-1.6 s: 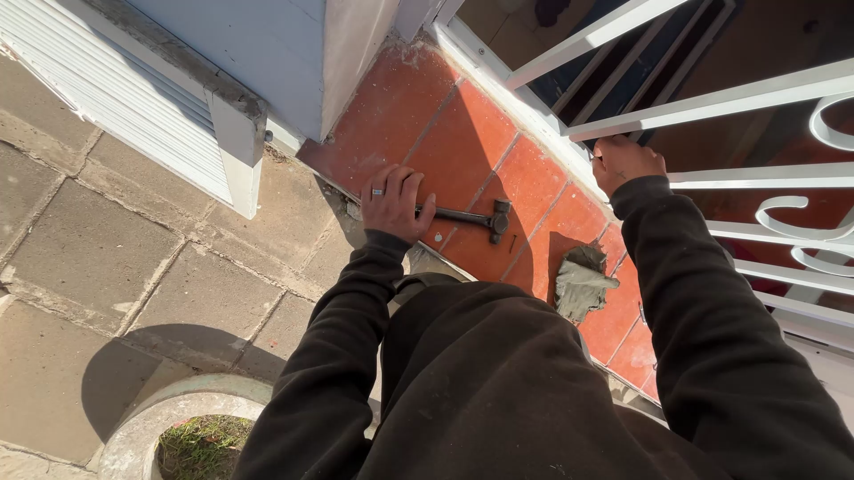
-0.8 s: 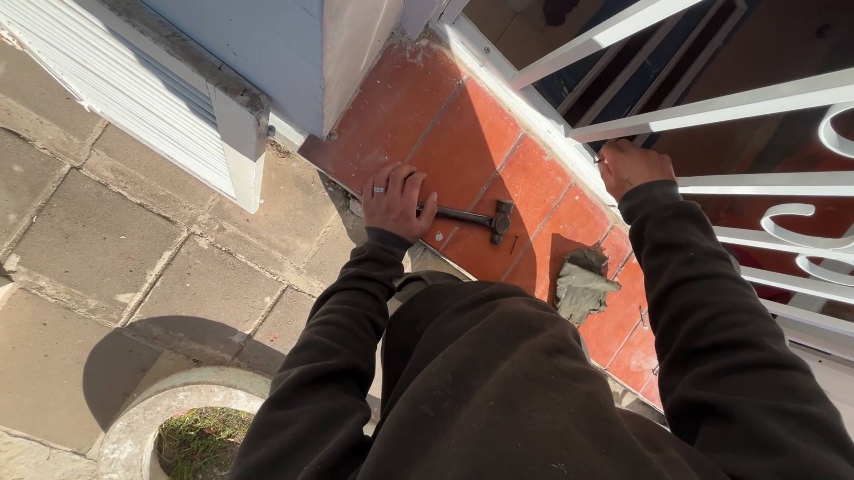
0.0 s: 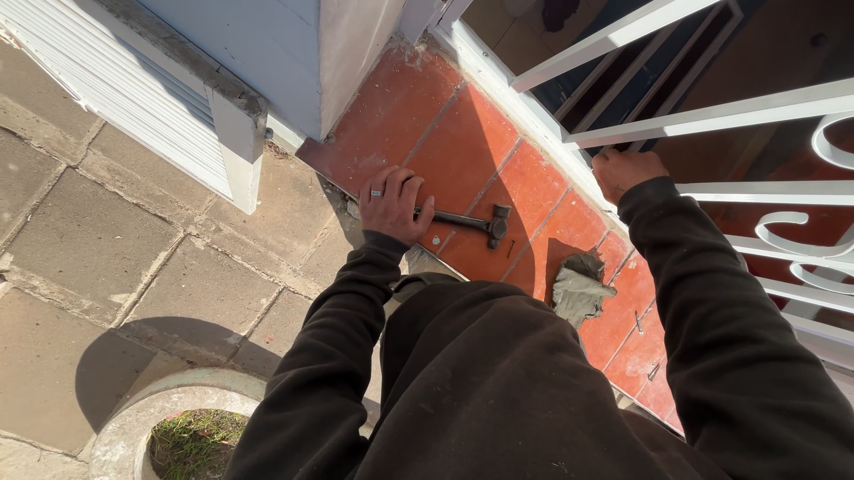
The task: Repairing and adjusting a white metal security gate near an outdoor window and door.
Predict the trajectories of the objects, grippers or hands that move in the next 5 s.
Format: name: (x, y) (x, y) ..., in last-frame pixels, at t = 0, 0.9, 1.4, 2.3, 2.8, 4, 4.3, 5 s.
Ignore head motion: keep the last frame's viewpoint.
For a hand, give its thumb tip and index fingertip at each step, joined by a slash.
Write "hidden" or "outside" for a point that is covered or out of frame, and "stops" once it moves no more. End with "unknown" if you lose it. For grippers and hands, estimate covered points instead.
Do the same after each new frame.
right hand: (601, 170)/(612, 171) (599, 169)/(610, 166) (600, 171)/(610, 168) (595, 170)/(604, 165) (594, 162)/(602, 174) (596, 169)/(610, 171) (607, 147)/(614, 144) (596, 170)/(603, 159)

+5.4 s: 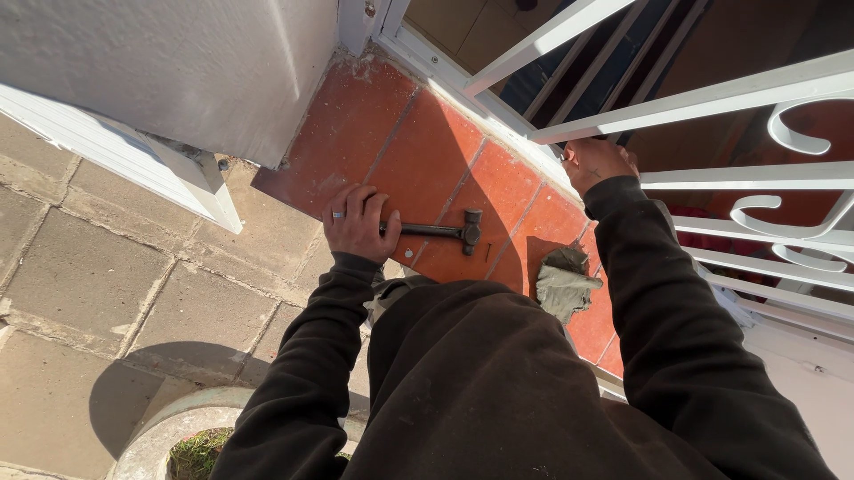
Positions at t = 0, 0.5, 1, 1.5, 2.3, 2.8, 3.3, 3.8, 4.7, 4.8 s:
left hand: (392, 213)/(382, 199) (441, 207)/(431, 184) (568, 166)/(570, 150) (568, 146)/(563, 145) (577, 154)/(574, 149) (572, 159)/(574, 151) (573, 154)/(562, 145) (573, 156)/(566, 145) (549, 144)/(536, 124) (550, 143)/(537, 125)
right hand: (566, 166)/(572, 156) (570, 164)/(585, 145) (640, 348)/(650, 344) (638, 341)/(659, 342) (632, 346)/(649, 343) stops

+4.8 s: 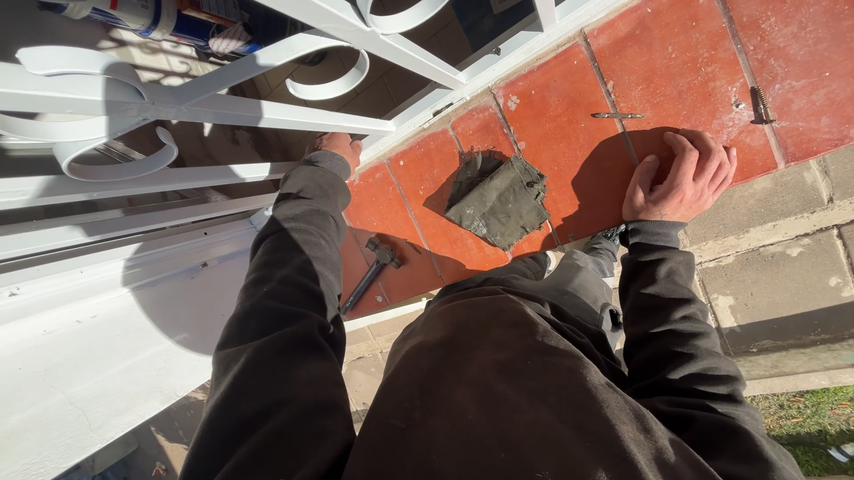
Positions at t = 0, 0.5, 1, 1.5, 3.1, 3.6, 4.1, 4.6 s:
left hand: (358, 142)/(346, 140) (373, 174)/(362, 185) (756, 298)/(755, 295) outside outside outside outside outside
right hand: (656, 165)/(666, 142) (647, 166)/(680, 131) (738, 472)/(743, 472) outside unknown

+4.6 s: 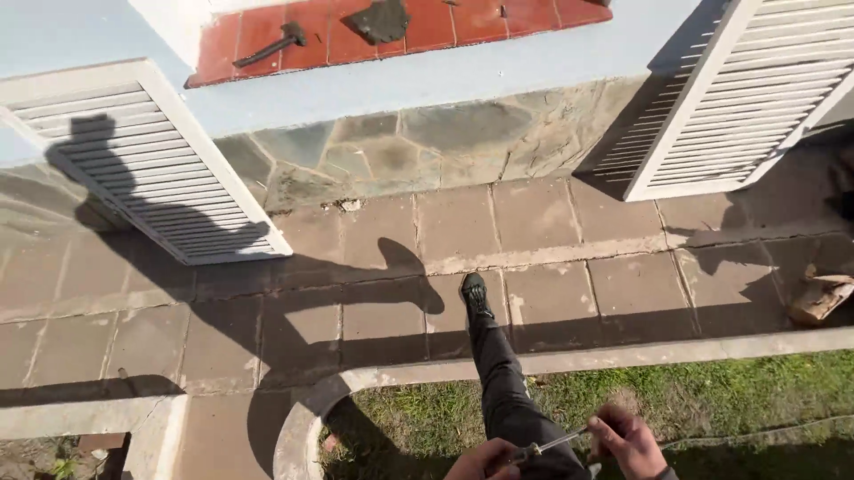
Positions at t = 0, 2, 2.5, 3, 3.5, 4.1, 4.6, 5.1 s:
screwdriver with translucent yellowish handle: (536, 451) hidden hidden outside outside outside stops
right hand: (592, 412)/(592, 419) outside unknown

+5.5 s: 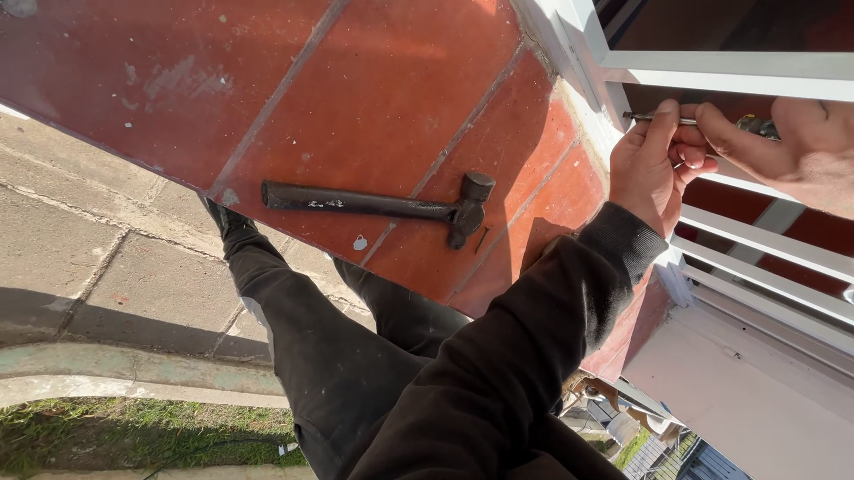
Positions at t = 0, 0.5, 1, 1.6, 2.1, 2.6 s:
screwdriver with translucent yellowish handle: (731, 125) (723, 128) (737, 115) (726, 115) (721, 105) (722, 117)
left hand: (669, 107)/(695, 133) (663, 103)/(686, 120) (668, 96)/(694, 108) (666, 101)/(697, 116) (664, 89)/(690, 99) (668, 93)/(691, 107)
right hand: (743, 131)/(719, 131) (728, 122)/(713, 121) (745, 123)/(726, 126) (738, 122)/(719, 111) (734, 108)/(708, 83) (727, 110)/(713, 116)

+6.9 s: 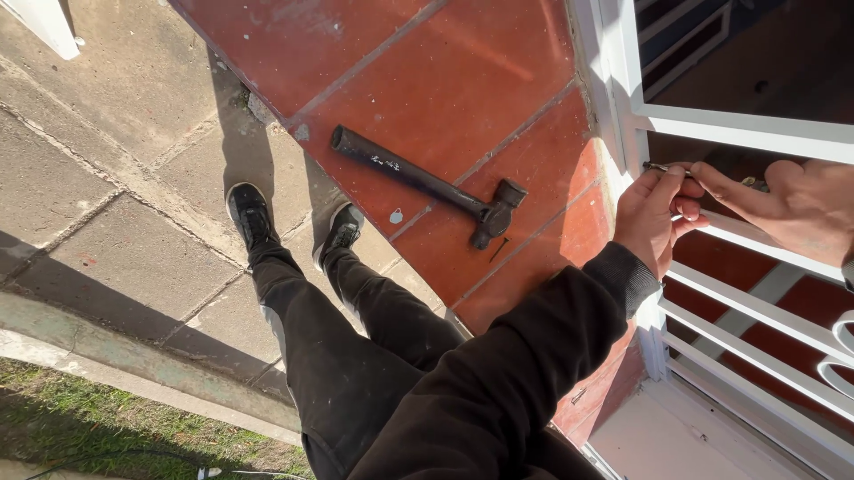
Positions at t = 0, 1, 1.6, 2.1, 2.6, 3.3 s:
screwdriver with translucent yellowish handle: (723, 179) (724, 190) (720, 183) (706, 178) (712, 183) (695, 179)
left hand: (677, 173)/(692, 181) (672, 170)/(699, 177) stops

